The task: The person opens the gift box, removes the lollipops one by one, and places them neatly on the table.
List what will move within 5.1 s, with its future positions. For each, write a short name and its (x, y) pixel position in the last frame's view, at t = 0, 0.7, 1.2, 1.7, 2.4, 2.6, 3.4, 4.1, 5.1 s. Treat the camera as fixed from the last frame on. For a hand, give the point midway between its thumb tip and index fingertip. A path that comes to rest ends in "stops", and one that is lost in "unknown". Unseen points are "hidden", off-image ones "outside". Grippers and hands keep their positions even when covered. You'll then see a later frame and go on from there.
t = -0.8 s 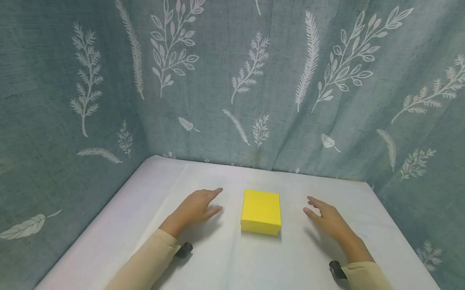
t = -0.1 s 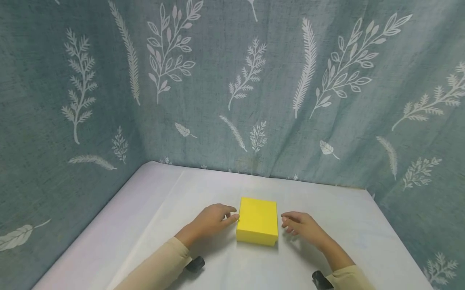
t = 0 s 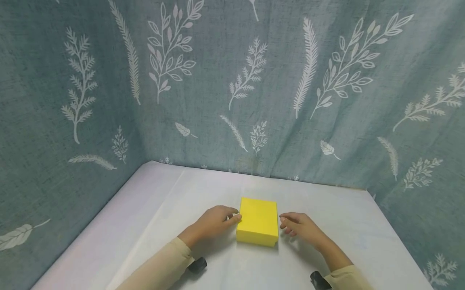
yellow box lid: (258, 219) (258, 218) (257, 216) (257, 213) (254, 205) (253, 201) (239, 189) (215, 200) (179, 221)
left hand: (234, 214) (236, 214) (235, 212) (235, 208) (233, 201) (230, 199) (215, 190) (192, 190) (157, 211)
right hand: (274, 217) (268, 216) (268, 214) (267, 212) (266, 203) (265, 199) (252, 191) (232, 197) (188, 220)

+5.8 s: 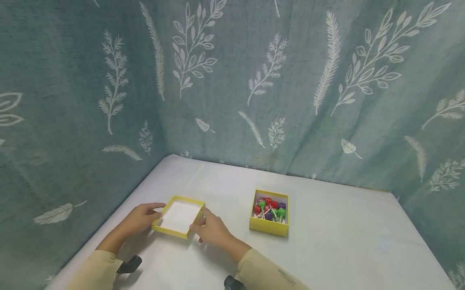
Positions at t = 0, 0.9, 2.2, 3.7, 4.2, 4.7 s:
yellow box lid: (179, 217) (163, 223) stops
yellow box base: (270, 213) (270, 213) (270, 213) (263, 214) (256, 206) (252, 200)
left hand: (159, 209) (144, 214) (174, 196) (251, 210) (244, 205) (241, 201)
right hand: (191, 215) (172, 225) (196, 222) (258, 198) (251, 194) (243, 196)

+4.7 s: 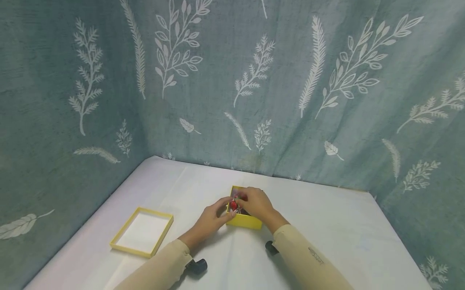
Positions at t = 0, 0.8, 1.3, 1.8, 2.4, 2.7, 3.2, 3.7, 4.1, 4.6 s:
green lollipop: (244, 203) (239, 197) (244, 191) (257, 193) (276, 199) (279, 201) stops
right hand: (230, 199) (232, 197) (237, 188) (250, 190) (268, 196) (272, 198) (274, 198) (274, 198) (275, 196) (272, 195)

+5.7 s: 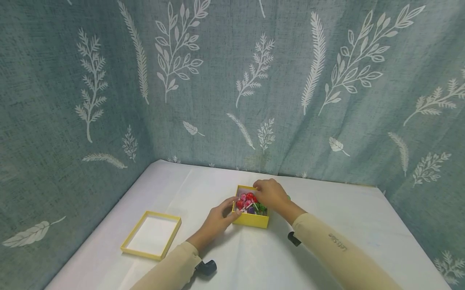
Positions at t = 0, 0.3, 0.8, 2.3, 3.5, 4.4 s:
red lollipop: (250, 197) (250, 197) hidden (253, 190) (285, 190) (300, 197)
right hand: (248, 189) (244, 190) (243, 194) (245, 189) (275, 188) (291, 193)

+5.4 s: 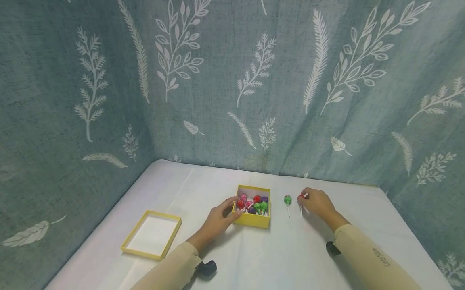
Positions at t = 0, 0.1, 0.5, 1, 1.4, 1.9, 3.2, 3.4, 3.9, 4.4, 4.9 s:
right hand: (292, 196) (294, 197) (294, 199) (295, 199) (297, 193) (290, 192) (253, 204) (253, 205) (255, 206) stops

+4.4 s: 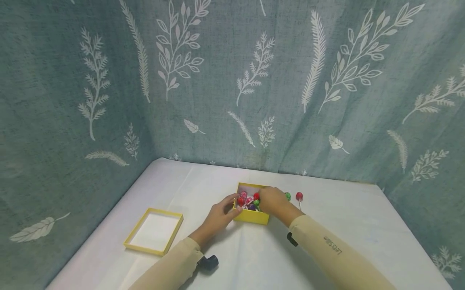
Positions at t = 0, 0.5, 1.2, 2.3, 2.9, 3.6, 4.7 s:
green lollipop: hidden hidden hidden (272, 184) (291, 186) (311, 193) (314, 199)
right hand: (255, 203) (257, 204) (258, 203) (262, 181) (281, 183) (301, 189) (305, 196)

